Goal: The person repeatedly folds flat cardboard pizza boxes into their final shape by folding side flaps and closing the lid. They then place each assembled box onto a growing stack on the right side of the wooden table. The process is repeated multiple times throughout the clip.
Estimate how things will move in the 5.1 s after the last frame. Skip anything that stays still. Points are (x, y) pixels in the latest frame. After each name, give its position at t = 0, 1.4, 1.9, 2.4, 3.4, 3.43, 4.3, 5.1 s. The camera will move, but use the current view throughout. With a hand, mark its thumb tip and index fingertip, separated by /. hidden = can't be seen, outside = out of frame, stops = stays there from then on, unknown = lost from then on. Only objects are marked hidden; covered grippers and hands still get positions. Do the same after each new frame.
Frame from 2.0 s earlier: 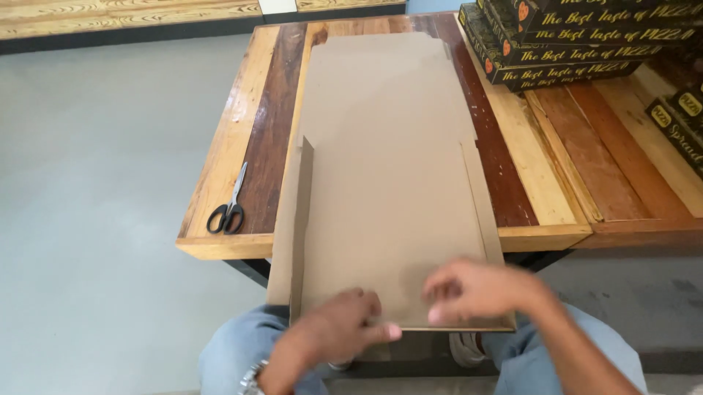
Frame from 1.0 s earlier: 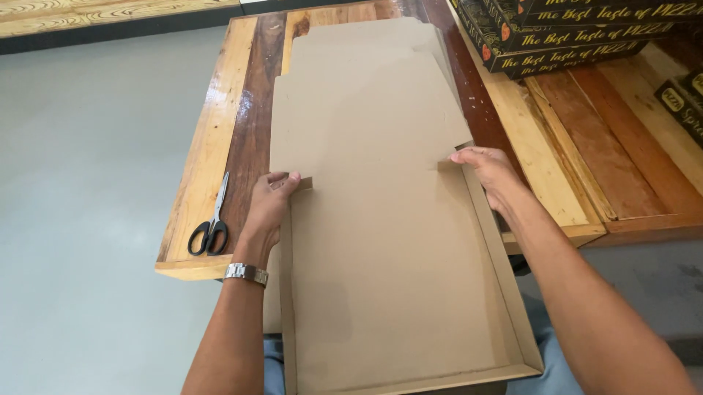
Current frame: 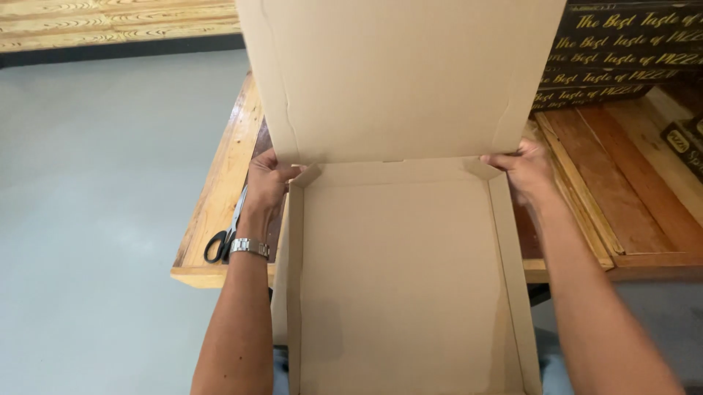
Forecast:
cardboard pizza box: (398, 176) (399, 189) (410, 200) (416, 313) (413, 268) (413, 269) (415, 248) outside
left hand: (311, 170)/(303, 151) (319, 186)/(296, 166) (305, 216)/(305, 199) (313, 286)/(316, 270) outside/(328, 304) (343, 388)/(328, 300) (357, 306)/(320, 286) (427, 289)/(421, 253)
right hand: (481, 161)/(488, 140) (472, 173)/(488, 166) (494, 197)/(494, 181) (523, 300)/(513, 260) (513, 383)/(517, 291) (511, 368)/(517, 287) (506, 297)/(532, 266) unknown

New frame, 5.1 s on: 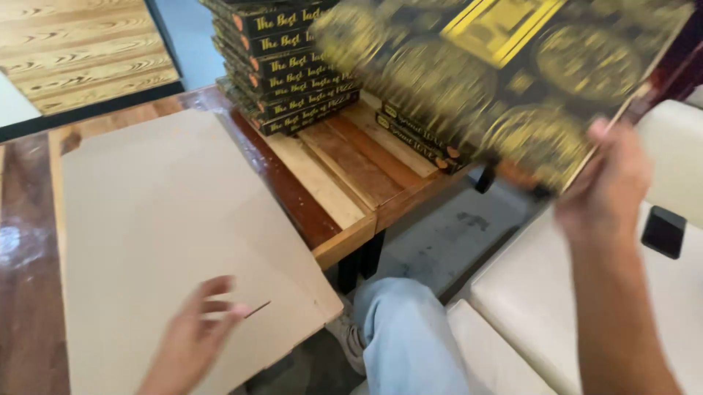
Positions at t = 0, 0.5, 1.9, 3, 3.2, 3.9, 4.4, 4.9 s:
cardboard pizza box: (500, 71) outside hidden hidden hidden hidden hidden hidden
cardboard pizza box: (176, 241) (181, 245) (179, 253) (179, 260) (183, 266) (178, 268) (179, 261) (177, 244)
left hand: (240, 312)/(228, 286) (133, 336)/(70, 354) (82, 337)/(65, 350) outside outside outside/(144, 387) outside/(142, 390) (146, 371)/(132, 392)
right hand: (591, 132)/(597, 121) outside (287, 235)/(294, 217) (345, 280)/(323, 282) (334, 290)/(327, 289) (317, 335)/(303, 296) (332, 332)/(305, 293) (287, 276)/(301, 289)

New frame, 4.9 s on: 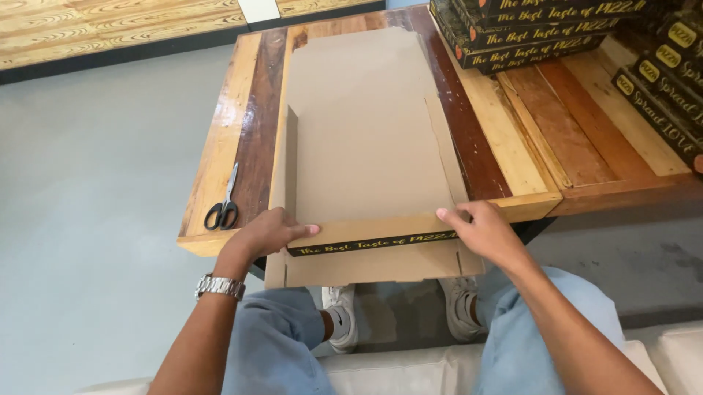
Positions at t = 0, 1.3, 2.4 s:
cardboard pizza box: (368, 143) (363, 164) (371, 166)
left hand: (312, 234)/(297, 243) (382, 314)/(362, 299) (300, 157)/(301, 163)
right hand: (443, 213)/(449, 232) (392, 301)/(411, 292) (440, 141)/(442, 135)

